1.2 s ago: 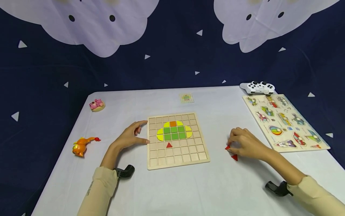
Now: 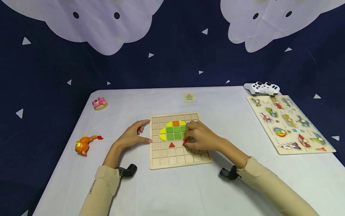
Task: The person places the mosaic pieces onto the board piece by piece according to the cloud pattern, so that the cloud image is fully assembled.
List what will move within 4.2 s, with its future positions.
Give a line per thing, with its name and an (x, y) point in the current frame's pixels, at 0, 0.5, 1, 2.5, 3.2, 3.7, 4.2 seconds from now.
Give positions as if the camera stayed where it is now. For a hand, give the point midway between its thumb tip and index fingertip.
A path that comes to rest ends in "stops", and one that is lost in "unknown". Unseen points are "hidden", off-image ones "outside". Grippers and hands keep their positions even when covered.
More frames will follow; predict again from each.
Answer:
red triangle mosaic piece: (238, 159) (238, 159) (238, 159) (238, 159) (232, 153) (206, 147) (191, 145)
right hand: (186, 144) (179, 144) (179, 146) (242, 160) (235, 155) (208, 150) (194, 146)

